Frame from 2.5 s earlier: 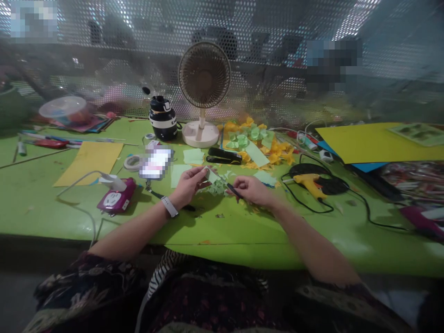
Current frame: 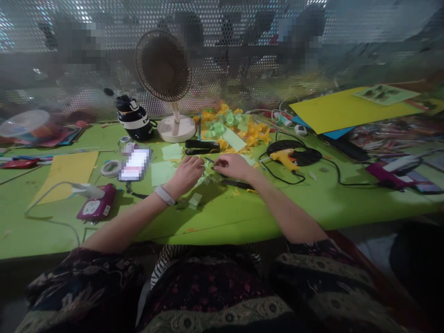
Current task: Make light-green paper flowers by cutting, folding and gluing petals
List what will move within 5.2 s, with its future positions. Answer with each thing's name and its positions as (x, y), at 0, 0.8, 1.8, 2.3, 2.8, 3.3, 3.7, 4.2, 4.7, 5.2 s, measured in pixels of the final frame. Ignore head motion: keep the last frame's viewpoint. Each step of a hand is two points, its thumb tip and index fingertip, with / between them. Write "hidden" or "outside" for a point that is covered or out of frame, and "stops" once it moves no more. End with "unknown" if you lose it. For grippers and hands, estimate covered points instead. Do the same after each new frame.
thin light-green paper strip: (206, 166) (207, 160) (208, 165) (205, 167) (202, 169) (202, 159) (189, 162) (199, 168) (205, 176) (207, 178)
small blue quilling tool: hidden hidden hidden hidden hidden hidden hidden (238, 164) (219, 159) (219, 164)
left hand: (199, 171)/(202, 173) (205, 168)/(202, 161) (205, 175)/(202, 166) (198, 173)/(199, 163) (195, 166)/(194, 159) (190, 158)/(200, 164) (195, 163)/(194, 164) (198, 165)/(198, 166) (206, 173)/(205, 176) (208, 177)/(208, 179)
right hand: (215, 168)/(215, 166) (207, 161)/(209, 162) (209, 163)/(210, 163) (209, 167)/(210, 165) (204, 169)/(208, 169) (207, 160)/(209, 160) (209, 162)/(209, 159) (241, 169)/(240, 167) (216, 164)/(216, 161) (202, 166)/(212, 168)

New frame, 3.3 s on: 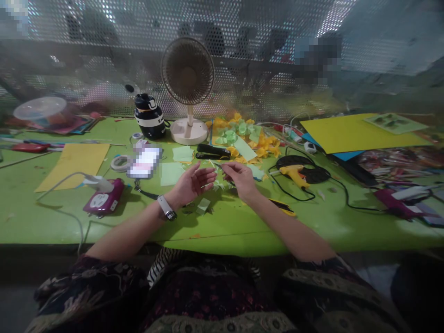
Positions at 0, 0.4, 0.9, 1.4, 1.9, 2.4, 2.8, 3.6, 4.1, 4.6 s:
thin light-green paper strip: (216, 165) (202, 167) (212, 174) (217, 183) (218, 185) (216, 179) (215, 175) stops
small blue quilling tool: hidden hidden (247, 174) (233, 167) (233, 172) (234, 167) (229, 175) stops
left hand: (204, 163)/(212, 170) (208, 168)/(207, 169) (211, 171)/(209, 172) (219, 180)/(216, 182) (220, 184)/(219, 186) (216, 177)/(217, 179) (212, 172)/(212, 172) (213, 175)/(214, 174) stops
right hand: (221, 166)/(222, 166) (222, 169)/(221, 166) (249, 179)/(249, 177) (229, 172)/(229, 168) (217, 172)/(224, 175) (222, 165)/(229, 165) (217, 173)/(220, 181) (219, 175)/(221, 182) (219, 176)/(222, 183) (219, 176)/(224, 184)

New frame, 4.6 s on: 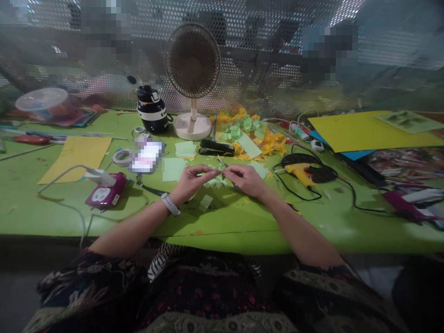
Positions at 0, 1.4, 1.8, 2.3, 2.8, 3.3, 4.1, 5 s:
small blue quilling tool: (232, 174) (233, 184) (228, 175) (227, 174) (227, 174) (226, 180) (226, 175) (225, 175)
left hand: (218, 173)/(217, 173) (218, 176)/(216, 174) (213, 168)/(210, 170) (212, 168)/(211, 167) stops
right hand: (223, 173)/(228, 181) (220, 175)/(223, 186) (217, 178)/(218, 174) (218, 176)/(218, 177) (216, 175)/(216, 174) (216, 175)/(214, 178) (215, 177)/(216, 172) (215, 176)/(215, 174)

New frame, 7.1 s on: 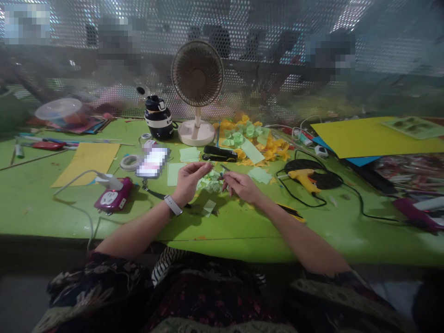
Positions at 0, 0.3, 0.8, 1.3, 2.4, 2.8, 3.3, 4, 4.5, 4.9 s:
thin light-green paper strip: (210, 164) (210, 163) (222, 175) (223, 175) (224, 176) (218, 163) (220, 167) (220, 168) (222, 172) (221, 172)
small blue quilling tool: (228, 181) (234, 172) (233, 174) (233, 178) (234, 172) (235, 169) (235, 178) stops
left hand: (209, 165)/(208, 164) (209, 164)/(209, 165) (217, 174)/(216, 174) (215, 172)/(218, 172) (224, 180)/(224, 178) (216, 172)/(215, 171) (218, 174)/(218, 172) (219, 176)/(218, 175) stops
right hand: (222, 176)/(221, 185) (234, 166)/(231, 174) (224, 177)/(224, 177) (222, 182)/(225, 182) (223, 172)/(225, 175) (235, 163)/(231, 174) (224, 175)/(229, 186) (225, 176)/(228, 187) stops

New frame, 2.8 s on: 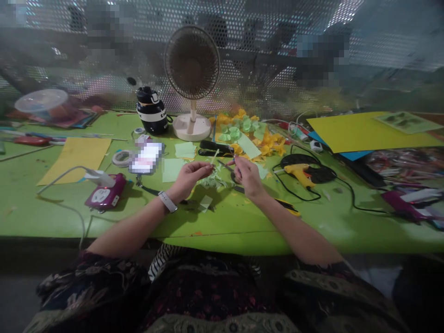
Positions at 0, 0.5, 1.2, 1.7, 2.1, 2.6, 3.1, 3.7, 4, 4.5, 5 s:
thin light-green paper strip: (214, 158) (216, 161) (217, 163) (218, 167) (218, 167) (219, 167) (215, 164) (214, 166) stops
small blue quilling tool: (231, 164) (231, 173) (231, 174) (230, 174) (230, 174) (230, 176) (227, 174) stops
right hand: (231, 157)/(227, 169) (220, 170)/(225, 181) (221, 171)/(225, 182) (221, 172)/(225, 184) (221, 172)/(226, 184) (218, 175)/(221, 188) (216, 173)/(216, 175) (218, 174)/(212, 171) (217, 176)/(212, 173) (218, 176)/(212, 173) (218, 177)/(218, 169)

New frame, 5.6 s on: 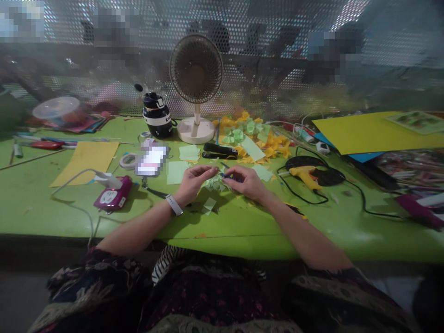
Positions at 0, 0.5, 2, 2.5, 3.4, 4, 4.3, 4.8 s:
thin light-green paper strip: (220, 171) (218, 169) (217, 170) (218, 169) (218, 168) (217, 168) (211, 163) (217, 170)
small blue quilling tool: (230, 177) (229, 172) (230, 175) (230, 177) (226, 173) (229, 175) (230, 174) (244, 165)
left hand: (215, 171)/(215, 169) (213, 168)/(212, 170) (214, 168)/(211, 170) (214, 169)/(213, 167) (214, 168)/(212, 168) (213, 168)/(211, 168) (209, 163)/(208, 164) (216, 171)/(214, 170)
right hand: (222, 180)/(224, 178) (224, 175)/(222, 170) (220, 178)/(221, 175) (221, 178)/(219, 178) (221, 177)/(219, 170) (222, 177)/(220, 175) (223, 175)/(222, 176) (234, 168)/(235, 168)

